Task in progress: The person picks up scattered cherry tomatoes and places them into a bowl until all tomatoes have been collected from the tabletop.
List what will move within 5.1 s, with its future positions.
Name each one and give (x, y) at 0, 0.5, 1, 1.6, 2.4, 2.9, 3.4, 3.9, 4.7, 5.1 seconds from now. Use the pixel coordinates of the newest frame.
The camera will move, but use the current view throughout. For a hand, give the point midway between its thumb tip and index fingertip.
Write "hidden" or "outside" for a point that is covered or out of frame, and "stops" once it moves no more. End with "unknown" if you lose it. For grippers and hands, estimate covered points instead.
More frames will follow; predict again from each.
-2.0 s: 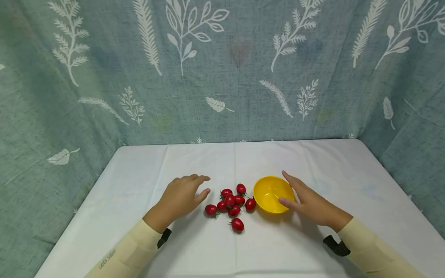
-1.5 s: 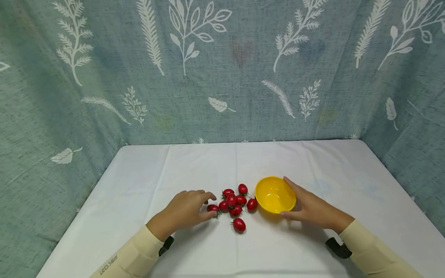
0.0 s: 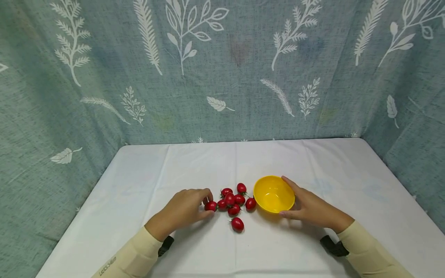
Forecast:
red cherry tomato: (211, 206) (229, 196) (251, 190) (263, 189) (268, 192) (269, 195) (269, 196) (270, 195) stops
left hand: (205, 209) (222, 198) (243, 192) (256, 191) (259, 194) (261, 197) (261, 197) (260, 192) (233, 186) (226, 188)

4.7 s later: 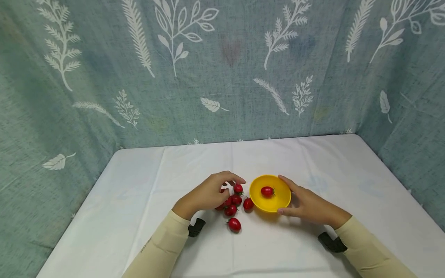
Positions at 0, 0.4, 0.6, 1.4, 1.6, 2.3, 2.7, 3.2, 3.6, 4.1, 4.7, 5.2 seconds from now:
red cherry tomato: (224, 192) (224, 192) (224, 192) (225, 192) (225, 192) (229, 184) (243, 181) (253, 186) (259, 189) (262, 192) (266, 195) (266, 196)
left hand: (228, 186) (221, 188) (219, 189) (220, 194) (220, 194) (226, 186) (240, 184) (250, 188) (255, 192) (259, 194) (262, 197) (261, 197)

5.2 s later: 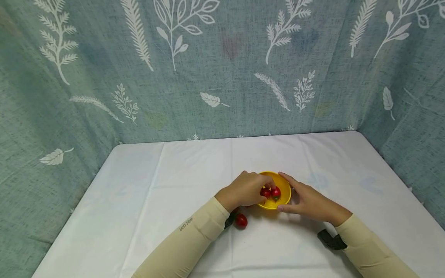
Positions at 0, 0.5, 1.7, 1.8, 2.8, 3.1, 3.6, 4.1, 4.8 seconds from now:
red cherry tomato: (237, 185) (237, 185) (237, 185) (237, 185) (237, 186) (237, 186) (237, 182) (245, 178) (255, 187)
left hand: (261, 194) (262, 195) (233, 181) (230, 181) (230, 187) (229, 188) (230, 184) (237, 180) (248, 189)

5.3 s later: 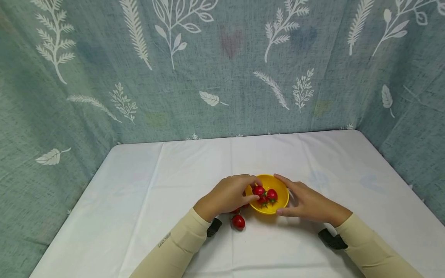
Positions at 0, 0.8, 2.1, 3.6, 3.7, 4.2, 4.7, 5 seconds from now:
red cherry tomato: (238, 192) (238, 192) (238, 192) (239, 184) (239, 184) (238, 183) (240, 179) (242, 177)
left hand: (252, 193) (252, 195) (244, 182) (233, 184) (233, 185) (232, 185) (234, 182) (236, 179)

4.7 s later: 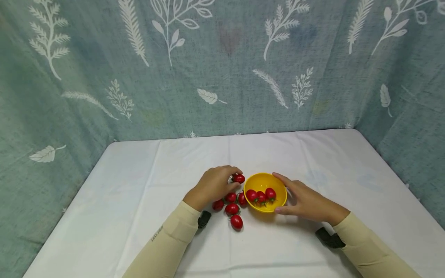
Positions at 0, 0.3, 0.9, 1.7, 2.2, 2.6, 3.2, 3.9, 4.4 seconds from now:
red cherry tomato: (238, 178) (240, 176) (244, 174) (251, 181) (253, 183) (255, 186) (259, 191) stops
left hand: (232, 181) (234, 178) (239, 176) (245, 183) (247, 183) (248, 187) (250, 192) (249, 188) (238, 179)

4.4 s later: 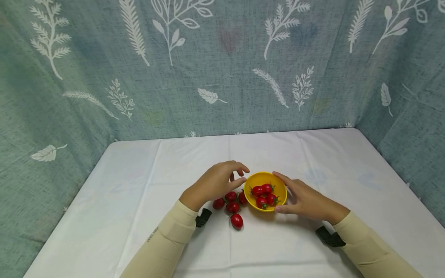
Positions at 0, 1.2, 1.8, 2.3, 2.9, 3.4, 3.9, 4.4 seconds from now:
red cherry tomato: (231, 197) (231, 195) (231, 195) (233, 185) (238, 179) (247, 182) (253, 189) (253, 193)
left hand: (238, 178) (225, 196) (225, 195) (228, 185) (232, 179) (241, 182) (246, 190) (248, 193)

